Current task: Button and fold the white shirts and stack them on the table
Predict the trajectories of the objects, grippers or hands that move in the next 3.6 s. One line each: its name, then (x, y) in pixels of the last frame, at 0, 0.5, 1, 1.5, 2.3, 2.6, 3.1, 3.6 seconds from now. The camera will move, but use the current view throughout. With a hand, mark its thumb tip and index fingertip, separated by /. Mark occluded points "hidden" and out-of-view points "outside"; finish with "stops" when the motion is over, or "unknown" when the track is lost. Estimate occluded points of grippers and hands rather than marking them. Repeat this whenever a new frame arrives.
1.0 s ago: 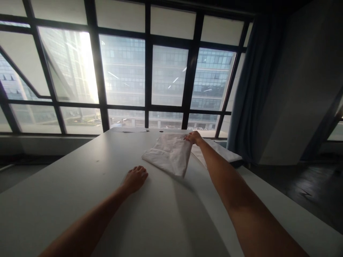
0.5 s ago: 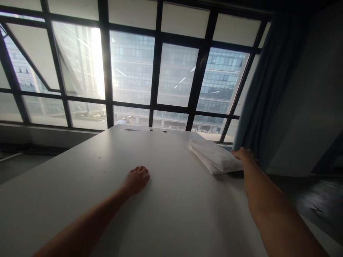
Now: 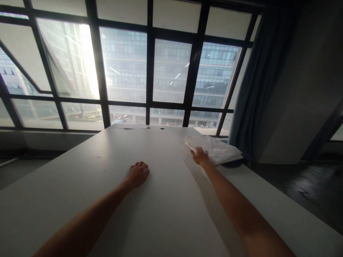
white button-up shirt: (215, 149) (215, 149) (215, 149) (215, 149) (150, 199) (150, 202) (148, 197) (155, 209)
right hand: (193, 152)/(195, 149) (154, 169)/(158, 162) (154, 169)/(158, 162) (179, 159)/(179, 154) (157, 181)/(159, 181) (169, 181)/(172, 173) (183, 170)/(174, 170) (172, 165)/(171, 164)

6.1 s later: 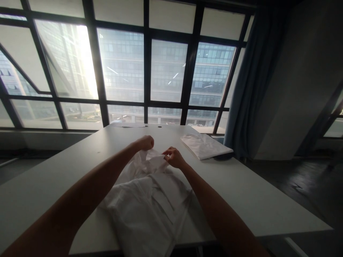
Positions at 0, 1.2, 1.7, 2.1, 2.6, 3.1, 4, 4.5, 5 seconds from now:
white button-up shirt: (150, 196) (153, 200) (153, 197) (152, 199) (152, 199) (153, 200) (153, 194) (152, 183) (149, 158)
left hand: (150, 148)/(152, 149) (148, 175)/(147, 179) (154, 162)/(152, 162) (151, 166)/(151, 169) (151, 163)/(151, 165) (151, 166)/(151, 168) (144, 170)/(145, 172) (139, 159)/(139, 157) (138, 158)/(137, 161)
right hand: (165, 157)/(162, 156) (160, 175)/(149, 172) (158, 162)/(158, 160) (156, 163)/(155, 163) (153, 165)/(151, 165) (154, 165)/(154, 168) (167, 156)/(165, 155) (162, 166)/(164, 162) (155, 166)/(153, 158)

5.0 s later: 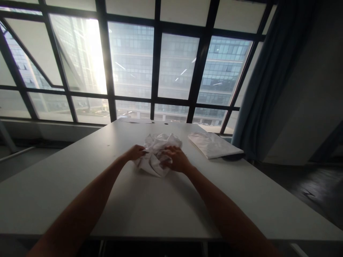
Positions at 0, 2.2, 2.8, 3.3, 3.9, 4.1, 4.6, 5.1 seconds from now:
white button-up shirt: (158, 153) (158, 159) (155, 171) (158, 176) (155, 176) (154, 178) (156, 178) (156, 175)
left hand: (147, 153)/(146, 156) (134, 150)/(134, 149) (136, 174)/(138, 169) (154, 159)/(154, 162) (152, 161)/(154, 161) (152, 159)/(153, 161) (155, 154)/(153, 160) (151, 152)/(150, 156)
right hand: (164, 161)/(162, 154) (205, 146)/(209, 141) (178, 175)/(170, 165) (163, 174)/(162, 172) (151, 157)/(156, 159) (155, 156)/(156, 157) (155, 155)/(158, 157) (167, 148)/(168, 150)

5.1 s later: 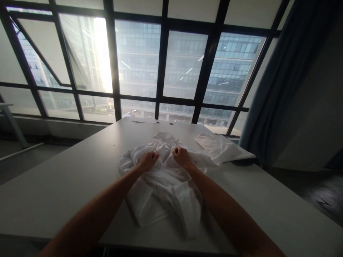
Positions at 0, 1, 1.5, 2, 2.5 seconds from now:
white button-up shirt: (162, 178) (165, 172) stops
left hand: (158, 154)/(156, 159) (163, 168)/(165, 168) (162, 170)/(168, 170) (168, 164)/(165, 169) (164, 167)/(164, 170)
right hand: (174, 151)/(174, 153) (166, 164)/(168, 166) (168, 163)/(169, 166) (166, 164)/(168, 166) (169, 167)/(167, 168)

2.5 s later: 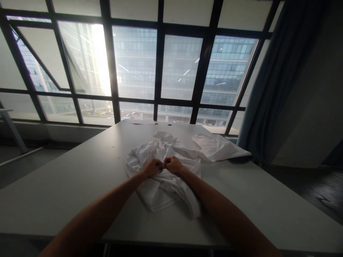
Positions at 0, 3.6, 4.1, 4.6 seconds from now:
white button-up shirt: (163, 173) hidden hidden (112, 145)
white button-up shirt: (225, 148) (225, 148) (221, 145) (179, 148)
right hand: (167, 166)/(164, 167) (169, 147)/(171, 143) (210, 152)/(212, 151) (169, 155)/(169, 154)

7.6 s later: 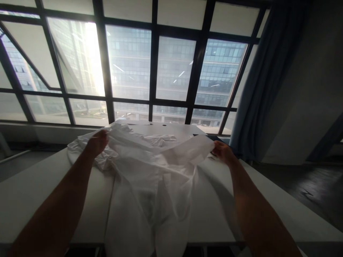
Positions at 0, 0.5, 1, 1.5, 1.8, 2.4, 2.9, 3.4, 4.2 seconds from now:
white button-up shirt: (153, 182) (159, 188) (157, 183) stops
right hand: (205, 142)/(205, 149) (184, 150)/(182, 144) (158, 158)/(158, 154) (159, 153)/(157, 152) (158, 153)/(156, 152) stops

